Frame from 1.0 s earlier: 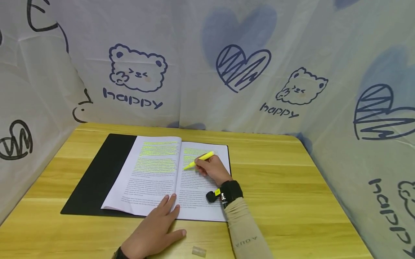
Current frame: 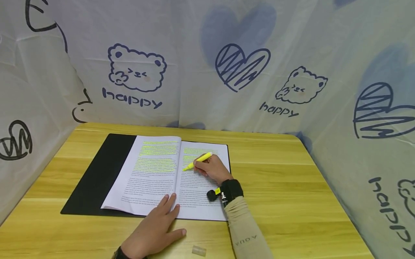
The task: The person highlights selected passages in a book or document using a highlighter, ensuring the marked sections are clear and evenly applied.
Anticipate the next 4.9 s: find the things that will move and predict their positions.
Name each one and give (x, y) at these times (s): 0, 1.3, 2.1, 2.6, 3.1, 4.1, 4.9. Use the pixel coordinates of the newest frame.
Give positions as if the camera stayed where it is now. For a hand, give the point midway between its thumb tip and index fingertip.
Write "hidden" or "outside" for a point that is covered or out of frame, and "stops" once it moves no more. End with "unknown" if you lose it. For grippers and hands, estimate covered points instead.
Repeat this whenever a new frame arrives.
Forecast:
yellow highlighter: (198, 161) (202, 160) (205, 160) (207, 160) (209, 160) (212, 159) (214, 159)
right hand: (194, 161) (198, 160) (201, 159) (202, 159) (204, 159) (208, 159) (210, 159)

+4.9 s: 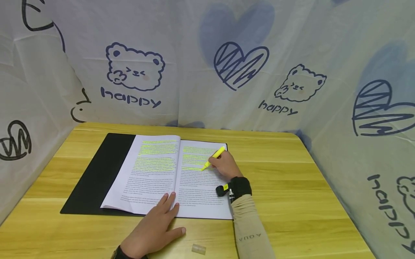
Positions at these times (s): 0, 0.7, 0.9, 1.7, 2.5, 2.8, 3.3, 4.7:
yellow highlighter: (213, 158) (215, 158) (215, 158) (216, 158) (217, 158) (217, 158) (219, 158) (225, 158)

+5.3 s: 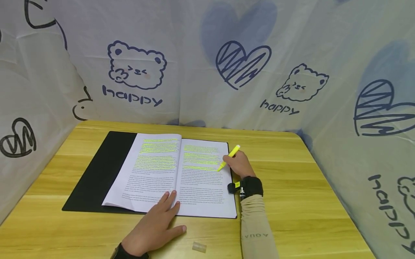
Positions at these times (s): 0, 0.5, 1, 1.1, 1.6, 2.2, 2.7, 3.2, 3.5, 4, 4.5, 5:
yellow highlighter: (229, 158) (234, 156) (226, 161) (220, 162) (201, 157) (197, 160) (198, 159) (199, 159) (201, 159) (203, 159) (205, 159) (208, 158)
right hand: (223, 157) (228, 155) (224, 161) (217, 160) (196, 156) (192, 159) (193, 159) (195, 159) (196, 159) (198, 159) (201, 158) (203, 158)

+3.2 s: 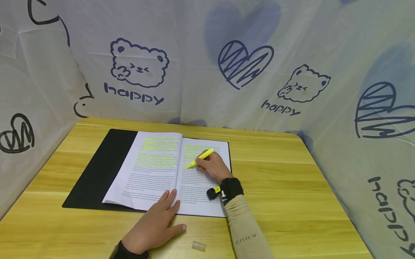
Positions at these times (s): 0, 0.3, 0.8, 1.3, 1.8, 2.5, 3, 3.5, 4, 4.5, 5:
yellow highlighter: (200, 158) (201, 158) (203, 158) (206, 158) (208, 158) (210, 157) (213, 157) (215, 157) (218, 157) (221, 157) (224, 157)
right hand: (195, 158) (197, 158) (199, 158) (202, 157) (204, 157) (207, 158) (209, 158) (212, 158) (214, 158) (216, 158) (219, 158)

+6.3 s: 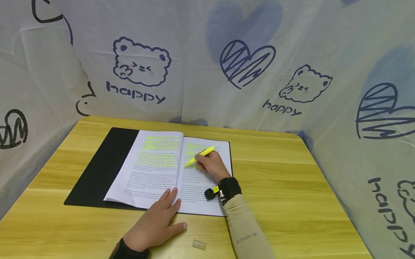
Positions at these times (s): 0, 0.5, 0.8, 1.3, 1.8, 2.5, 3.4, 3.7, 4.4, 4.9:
yellow highlighter: (200, 156) (198, 158) (199, 158) (203, 158) (207, 158) (217, 157) (226, 158) (229, 157) (237, 156) (237, 155)
right hand: (196, 155) (194, 157) (195, 157) (199, 158) (204, 158) (212, 158) (221, 158) (224, 159) (232, 156) (232, 155)

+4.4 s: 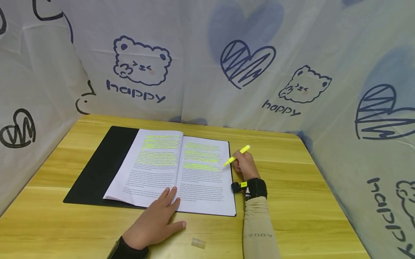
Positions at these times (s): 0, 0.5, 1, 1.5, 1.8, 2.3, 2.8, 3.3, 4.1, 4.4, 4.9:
right hand: (231, 156) (231, 155) (231, 154) (230, 152) stops

